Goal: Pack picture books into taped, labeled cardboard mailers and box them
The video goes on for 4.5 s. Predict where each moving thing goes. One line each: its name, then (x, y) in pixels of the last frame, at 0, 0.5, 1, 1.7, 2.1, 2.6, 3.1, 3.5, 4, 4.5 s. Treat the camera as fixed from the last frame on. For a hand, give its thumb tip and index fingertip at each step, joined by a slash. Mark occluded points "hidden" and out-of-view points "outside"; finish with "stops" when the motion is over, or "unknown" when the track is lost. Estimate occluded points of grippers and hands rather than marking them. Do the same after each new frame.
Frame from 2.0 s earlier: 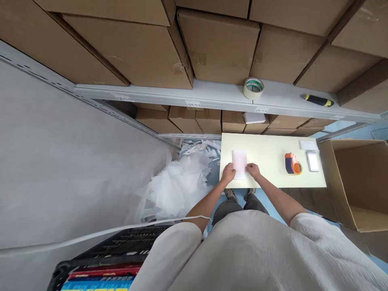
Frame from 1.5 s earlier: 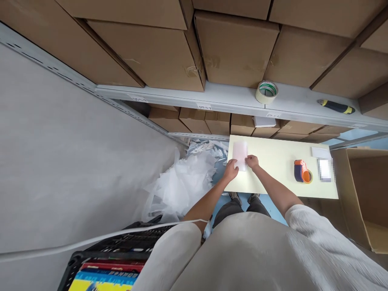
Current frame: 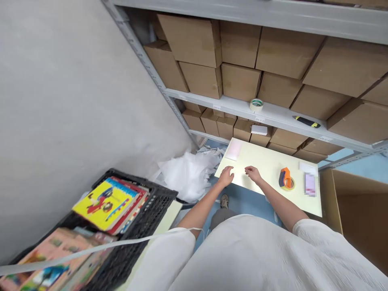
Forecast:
small cardboard mailer box with white labels: hidden outside outside outside outside outside (138, 185) (217, 160) (252, 157) (253, 166)
left hand: (232, 174)/(234, 168) (224, 196)/(226, 187) (150, 263)/(148, 246) unknown
right hand: (246, 170)/(245, 169) (237, 186)/(236, 185) (162, 238)/(161, 236) outside outside outside (124, 248)/(98, 241) (234, 182)/(229, 170) (267, 169)/(267, 160) (267, 176)/(265, 170)

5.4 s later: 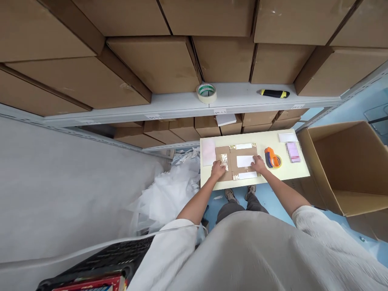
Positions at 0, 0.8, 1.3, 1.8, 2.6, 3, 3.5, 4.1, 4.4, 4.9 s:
small cardboard mailer box with white labels: (237, 162) (238, 160) (239, 146) (238, 148) (239, 153) (239, 153) (239, 154) (243, 161) stops
left hand: (223, 166)/(222, 161) (219, 164)/(217, 157) (219, 149)/(219, 144) (223, 144)/(220, 139) (223, 152)/(224, 145) (227, 163)/(223, 145) (229, 153)/(225, 142) (234, 161)/(235, 153) (241, 168)/(245, 159) (237, 170)/(243, 158)
right hand: (253, 163)/(252, 157) (255, 158)/(259, 152) (260, 147)/(261, 145) (260, 145)/(258, 146) unknown

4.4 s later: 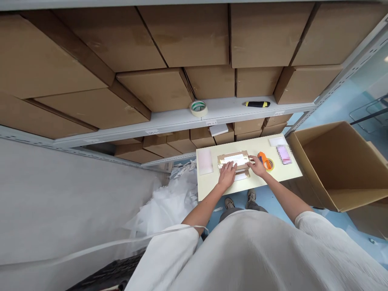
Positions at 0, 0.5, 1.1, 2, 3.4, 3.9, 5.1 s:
orange and blue tape dispenser: (265, 161) (269, 157) (261, 150) hidden (232, 165) (228, 163) (214, 164)
left hand: (236, 173)/(239, 164) (232, 175)/(237, 164) (232, 175)/(237, 164) (232, 175)/(237, 164) (226, 159)/(220, 154) (212, 163)/(205, 161) (219, 164)/(214, 160)
right hand: (249, 162)/(249, 157) (261, 166)/(261, 163) (265, 150)/(265, 148) unknown

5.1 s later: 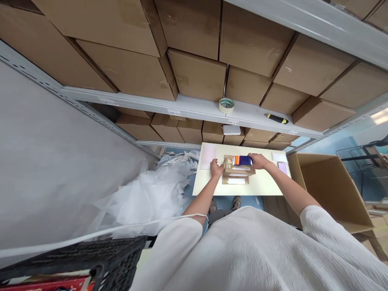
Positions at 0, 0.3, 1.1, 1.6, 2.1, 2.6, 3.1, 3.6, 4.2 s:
orange and blue tape dispenser: (242, 161) (242, 161) (246, 163) (270, 166) (268, 168) (259, 165) (257, 165) (261, 159) (266, 152)
left hand: (223, 164)/(219, 159) (222, 164)/(223, 158) (232, 174)/(234, 157) stops
right hand: (252, 166)/(249, 160) (251, 167)/(248, 159) (254, 168)/(252, 163) (280, 171)/(276, 166) (276, 172)/(272, 167) (264, 168)/(262, 164) (261, 169)/(259, 165) unknown

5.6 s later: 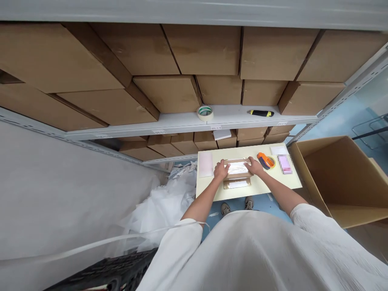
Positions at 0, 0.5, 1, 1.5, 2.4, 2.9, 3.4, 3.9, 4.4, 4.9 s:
small cardboard mailer box with white labels: (237, 171) (236, 153) (237, 167) (236, 160) stops
right hand: (245, 163)/(248, 159) (249, 159)/(251, 156) (250, 161)/(251, 160) (254, 154)/(252, 152) (244, 164)/(239, 165) (247, 170)/(246, 156) (244, 171)/(241, 152) stops

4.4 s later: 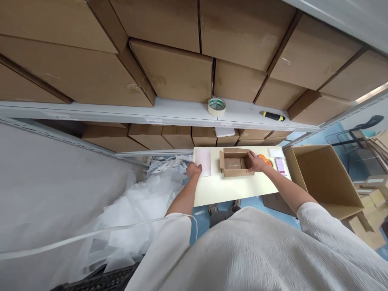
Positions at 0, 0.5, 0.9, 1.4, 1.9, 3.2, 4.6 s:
pink book in white wrap: (203, 162) (204, 162) (202, 156) (244, 150) (241, 163) (238, 163) hidden
left hand: (200, 166)/(195, 164) (201, 167)/(197, 163) (196, 161)/(193, 158) (228, 157)/(232, 155) (233, 161)/(235, 157) (224, 175)/(226, 163) (226, 169)/(227, 161)
right hand: (246, 172)/(245, 152) (246, 173)/(245, 153) (246, 172)/(245, 153) (246, 173)/(245, 154) (246, 173)/(248, 151) (254, 162)/(252, 157) (250, 163)/(247, 158)

